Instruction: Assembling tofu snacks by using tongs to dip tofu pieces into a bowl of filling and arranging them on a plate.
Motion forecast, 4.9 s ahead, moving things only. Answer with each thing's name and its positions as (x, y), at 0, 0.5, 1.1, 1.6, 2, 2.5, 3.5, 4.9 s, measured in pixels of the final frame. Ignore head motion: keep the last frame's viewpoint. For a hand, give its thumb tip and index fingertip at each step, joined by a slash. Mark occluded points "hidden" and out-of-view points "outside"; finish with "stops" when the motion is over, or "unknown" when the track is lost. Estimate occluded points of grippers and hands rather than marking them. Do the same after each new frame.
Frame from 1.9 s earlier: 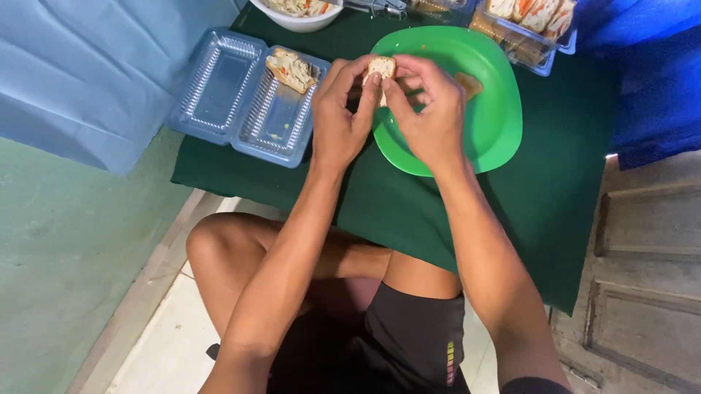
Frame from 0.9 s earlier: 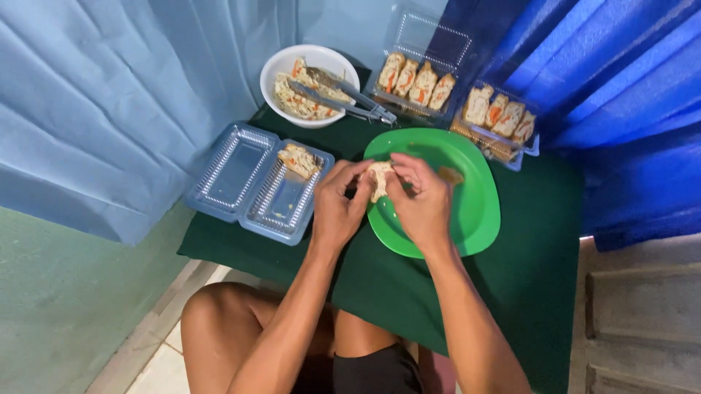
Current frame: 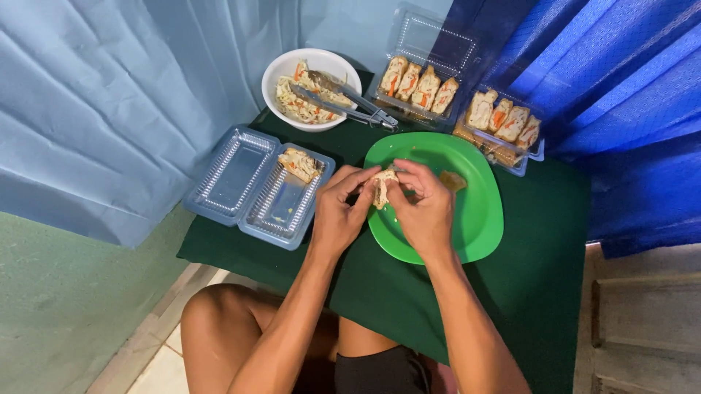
split fried tofu piece: (382, 186) (378, 189) (379, 187) (382, 188) (393, 184) (386, 181) (359, 159) (327, 160)
left hand: (376, 183)/(380, 168) (376, 187)/(381, 173) (375, 186)/(375, 169) (379, 188)/(380, 172) (399, 213)/(387, 155) (398, 206)/(382, 155) (377, 179)/(348, 136) (320, 164)/(317, 147)
right hand: (389, 186)/(395, 162) (387, 187)/(390, 167) (388, 187)/(390, 170) (387, 187)/(389, 175) (396, 187)/(402, 170) (400, 181)/(404, 172) (393, 176)/(388, 172) (338, 158)/(340, 144)

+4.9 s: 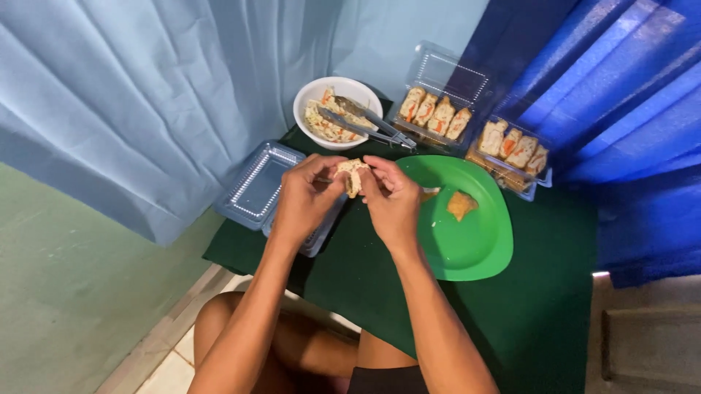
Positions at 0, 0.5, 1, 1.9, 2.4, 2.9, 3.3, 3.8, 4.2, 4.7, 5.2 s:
split fried tofu piece: (353, 175) (363, 167) (367, 142) (302, 84) (299, 89) (299, 94) stops
metal tongs: hidden hidden hidden (353, 118) (359, 72) (367, 74) (369, 74) (368, 77) (368, 79) (366, 75) (380, 84)
left hand: (346, 178)/(345, 163) (359, 169)/(360, 146) (356, 150)/(358, 123) (321, 102)/(290, 60) (321, 105)/(286, 65) (319, 108)/(291, 70) (319, 113)/(291, 72) (317, 113)/(284, 73) stops
right hand: (362, 174)/(365, 161) (368, 171)/(371, 161) (376, 147)/(379, 136) (376, 142)/(391, 117) (360, 62)/(371, 59) (379, 51)/(383, 66) (372, 58)/(383, 56) (375, 63)/(386, 59) (370, 74)/(379, 64) (373, 67)/(385, 63) (381, 81)/(395, 70)

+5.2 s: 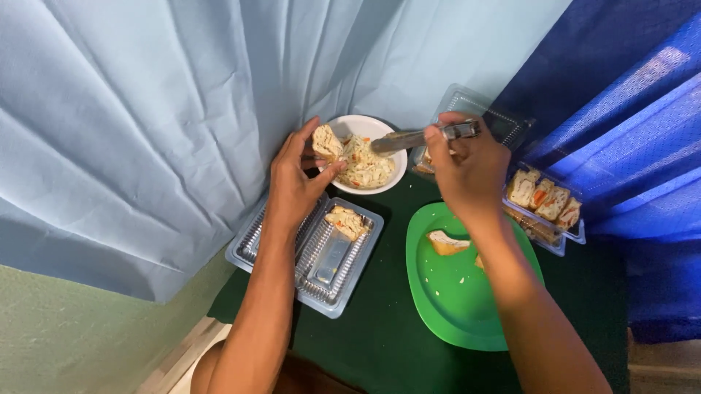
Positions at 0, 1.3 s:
right hand: (424, 134)/(438, 122) (449, 130)/(458, 121)

